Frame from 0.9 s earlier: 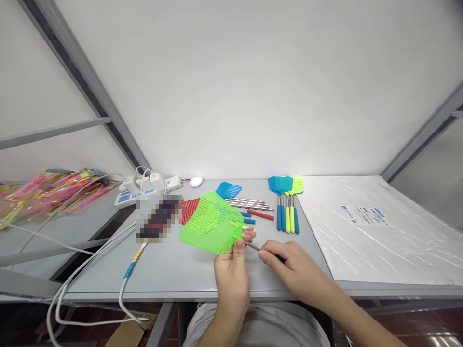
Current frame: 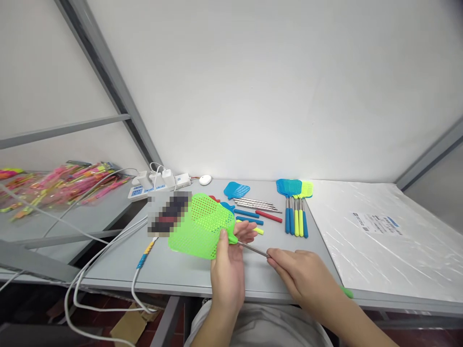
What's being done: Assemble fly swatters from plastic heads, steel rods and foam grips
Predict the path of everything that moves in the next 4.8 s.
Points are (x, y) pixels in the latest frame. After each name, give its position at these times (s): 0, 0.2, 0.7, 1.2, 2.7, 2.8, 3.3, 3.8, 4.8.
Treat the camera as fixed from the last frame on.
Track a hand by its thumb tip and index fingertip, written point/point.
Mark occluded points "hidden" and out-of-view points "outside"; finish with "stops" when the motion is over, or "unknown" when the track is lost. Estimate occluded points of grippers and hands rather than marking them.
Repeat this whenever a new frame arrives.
green telescopic fly swatter: (255, 250) (260, 248) (257, 245) (235, 241) (219, 218) (221, 218) (207, 208) (207, 207) (276, 225)
left hand: (226, 230)/(247, 225) (233, 228)/(254, 225) (246, 233)/(264, 242) (206, 227)/(223, 239) (179, 207)/(196, 211) (199, 210)/(214, 210) (196, 200)/(212, 208) (196, 201)/(214, 200) (210, 212)/(223, 211)
right hand: (271, 262)/(269, 268) (276, 259)/(273, 261) (272, 255)/(273, 261) (270, 253)/(280, 265) (319, 236)/(329, 243) (314, 235)/(324, 240) (317, 235)/(322, 239) (334, 224)/(336, 230) (317, 230)/(328, 236)

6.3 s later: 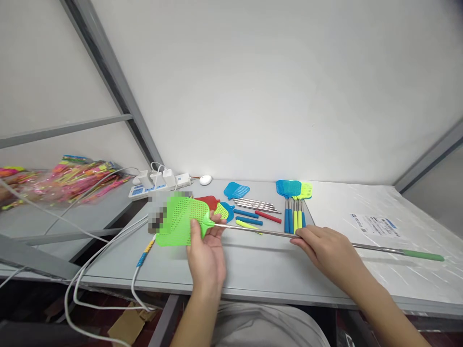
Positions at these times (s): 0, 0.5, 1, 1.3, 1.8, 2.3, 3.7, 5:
green telescopic fly swatter: (298, 237) (286, 235) (303, 242) (292, 241) (238, 225) (253, 231) (302, 190) (297, 202)
left hand: (196, 219)/(208, 211) (169, 220)/(182, 211) (214, 222)/(228, 215) (227, 228)/(242, 220) (186, 217)/(200, 208) (236, 217)/(251, 213) (298, 224)/(289, 227) (297, 233)/(293, 226)
right hand: (294, 240)/(302, 244) (309, 240)/(307, 233) (300, 245)/(297, 239) (280, 243)/(281, 241) (289, 236)/(292, 237) (277, 250)/(278, 257) (296, 202)/(295, 215) (293, 211)/(289, 210)

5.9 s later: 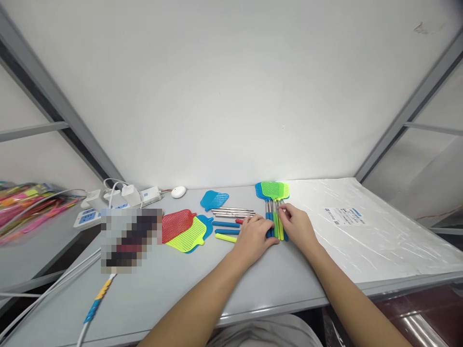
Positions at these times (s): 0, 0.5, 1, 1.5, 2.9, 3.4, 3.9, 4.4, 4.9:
steel rod: hidden hidden hidden hidden (260, 203) (258, 216) (264, 226) (262, 227) (259, 225)
left hand: (280, 243)/(275, 232) (281, 242)/(277, 231) (245, 232)/(244, 225) (227, 224)/(226, 227) (234, 232)/(232, 232) (235, 233)/(231, 231) (235, 229)/(233, 231) stops
right hand: (281, 210)/(278, 212) (282, 210)/(279, 212) (271, 215)/(267, 216) (236, 207)/(236, 209) (268, 210)/(268, 210) (268, 217)/(267, 219) (270, 227)/(277, 229) (268, 228)/(275, 230) (264, 225)/(269, 228)

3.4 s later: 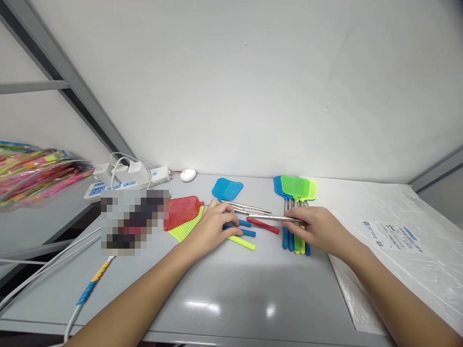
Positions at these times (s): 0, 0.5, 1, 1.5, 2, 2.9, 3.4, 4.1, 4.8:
steel rod: (275, 218) (280, 231) (278, 232) (274, 229) (271, 238) (269, 234) (269, 232) (256, 245) (258, 251)
blue foam grip: (242, 231) (242, 232) (240, 232) (237, 230) (249, 239) (249, 235) (247, 232) (232, 246) (237, 250)
left hand: (244, 233)/(239, 229) (245, 230)/(242, 231) (244, 233)/(245, 232) (245, 233)/(245, 232) (253, 248)/(254, 241) (225, 212)/(230, 215) (247, 240)/(250, 230) (205, 201)/(243, 217) (228, 207)/(248, 225)
right hand: (288, 222)/(287, 224) (288, 234)/(296, 237) (286, 236)/(295, 239) (282, 231)/(287, 235) (274, 242)/(278, 243) (279, 237)/(282, 239) (277, 237)/(277, 239) (266, 249)/(263, 248) (260, 256)/(261, 256)

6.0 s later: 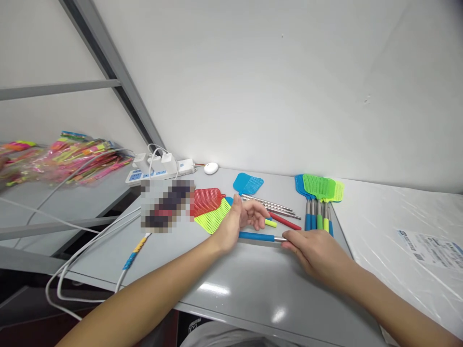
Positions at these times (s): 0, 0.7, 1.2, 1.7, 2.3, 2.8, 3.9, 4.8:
steel rod: (278, 239) (271, 228) (240, 189) (232, 187) (248, 194) (270, 216) (270, 223) (272, 225)
blue foam grip: (256, 236) (248, 232) (232, 224) (230, 217) (237, 221) hidden hidden hidden
blue plastic swatter head: (248, 183) (248, 183) (243, 184) (240, 182) (285, 171) (339, 224) (318, 222) (321, 220)
left hand: (238, 192)/(269, 216) (270, 232)/(263, 235) (243, 192)/(247, 201) (233, 188)/(240, 196) (248, 195)/(253, 205) (263, 223)/(270, 215) (264, 228)/(266, 222) (266, 228)/(266, 224)
right hand: (286, 243)/(289, 249) (280, 229)/(270, 219) (262, 191)/(243, 177) (248, 191)/(246, 183) (303, 165)/(301, 162) (344, 194)/(337, 199) (324, 198)/(321, 203) (314, 219)/(327, 201)

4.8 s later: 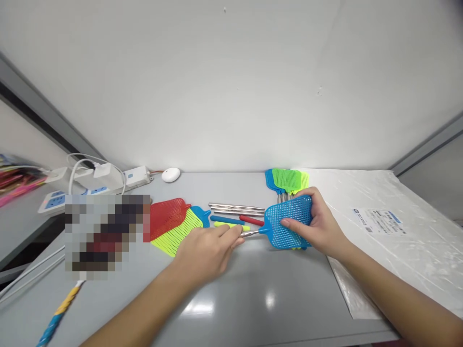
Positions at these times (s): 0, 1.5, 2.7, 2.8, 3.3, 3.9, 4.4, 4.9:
steel rod: (244, 234) (255, 231) (248, 218) (247, 218) (242, 220) (253, 223) (258, 219) (258, 216)
blue foam grip: hidden (285, 281) (281, 222) (281, 222) (273, 226) (282, 228) (286, 225) (282, 221)
blue plastic swatter head: (289, 224) (228, 188) (195, 215) (195, 215) (188, 206) (192, 219) (193, 209) (198, 208)
left hand: (237, 241)/(238, 234) (262, 227)/(264, 227) (227, 213)/(235, 215) (226, 212)/(235, 215) (221, 206)/(227, 212) (232, 217)/(238, 222) (229, 210)/(236, 215) (231, 209)/(237, 212)
right hand: (284, 222)/(294, 200) (262, 257)/(267, 253) (279, 220)/(277, 220) (278, 222)/(276, 221) (275, 232)/(270, 228) (275, 231)/(276, 227) (285, 222)/(283, 227) (273, 221)/(270, 220)

